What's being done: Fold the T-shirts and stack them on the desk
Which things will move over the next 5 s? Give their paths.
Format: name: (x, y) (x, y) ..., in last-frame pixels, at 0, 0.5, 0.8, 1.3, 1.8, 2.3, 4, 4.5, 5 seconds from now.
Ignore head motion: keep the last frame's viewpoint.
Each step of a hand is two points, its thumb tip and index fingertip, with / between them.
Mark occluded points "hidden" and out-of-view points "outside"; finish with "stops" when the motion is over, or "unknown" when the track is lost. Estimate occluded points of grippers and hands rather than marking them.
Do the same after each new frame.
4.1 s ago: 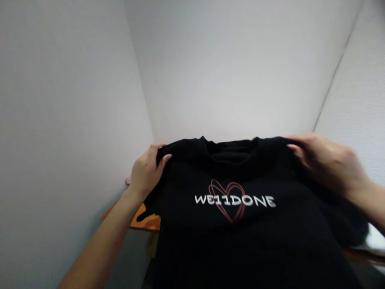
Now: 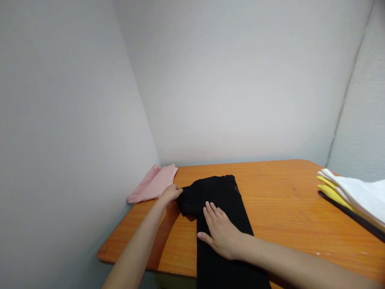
black T-shirt with heart logo: (221, 221) (221, 228) (224, 232) (225, 245) (232, 253) (218, 230) hidden hidden (381, 207)
pink T-shirt: (153, 184) (153, 184) (153, 184) (153, 184) (153, 184) (153, 184) (155, 183) (168, 199) (189, 227)
left hand: (184, 191)/(180, 195) (218, 189)/(218, 190) (226, 208)/(226, 198) outside/(215, 238) (210, 264)/(215, 263) (210, 215)/(202, 225) (179, 191)/(174, 187) unknown
right hand: (197, 233)/(204, 208) (207, 286)/(205, 237) outside/(206, 250) outside/(252, 267) (280, 264)/(267, 271) (247, 228)/(258, 227) unknown

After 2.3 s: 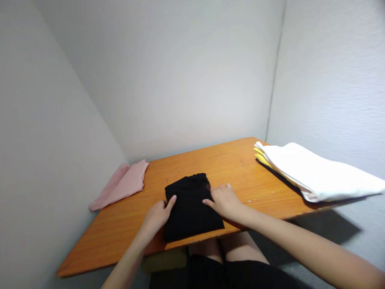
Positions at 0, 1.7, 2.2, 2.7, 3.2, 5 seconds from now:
black T-shirt with heart logo: (191, 209) hidden hidden (291, 162) stops
pink T-shirt: (122, 185) (122, 184) (137, 196) (157, 215) (156, 215) hidden
left hand: (175, 199)/(171, 210) (147, 185)/(142, 183) unknown

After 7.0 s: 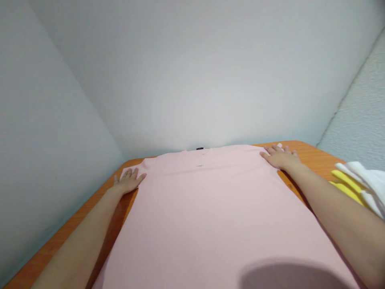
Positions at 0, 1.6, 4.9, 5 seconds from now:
pink T-shirt: (214, 217) (206, 237) (198, 227) (198, 227)
right hand: (262, 153)/(266, 147) (292, 139)/(297, 139) (216, 158)/(216, 152) (208, 151)/(208, 146)

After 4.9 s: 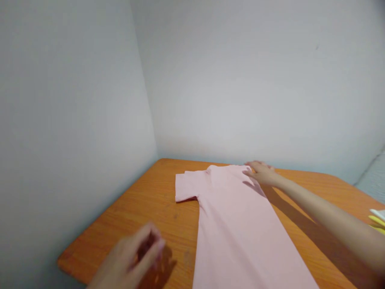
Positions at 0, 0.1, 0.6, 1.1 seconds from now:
pink T-shirt: (238, 221) (238, 221) (233, 210) (233, 205)
left hand: (165, 242)/(162, 255) (176, 192)/(176, 194) (185, 171)/(188, 172) (191, 171)/(188, 172)
right hand: (245, 171)/(244, 166) (238, 164)/(237, 160) (227, 166)/(226, 166) (233, 163)/(234, 164)

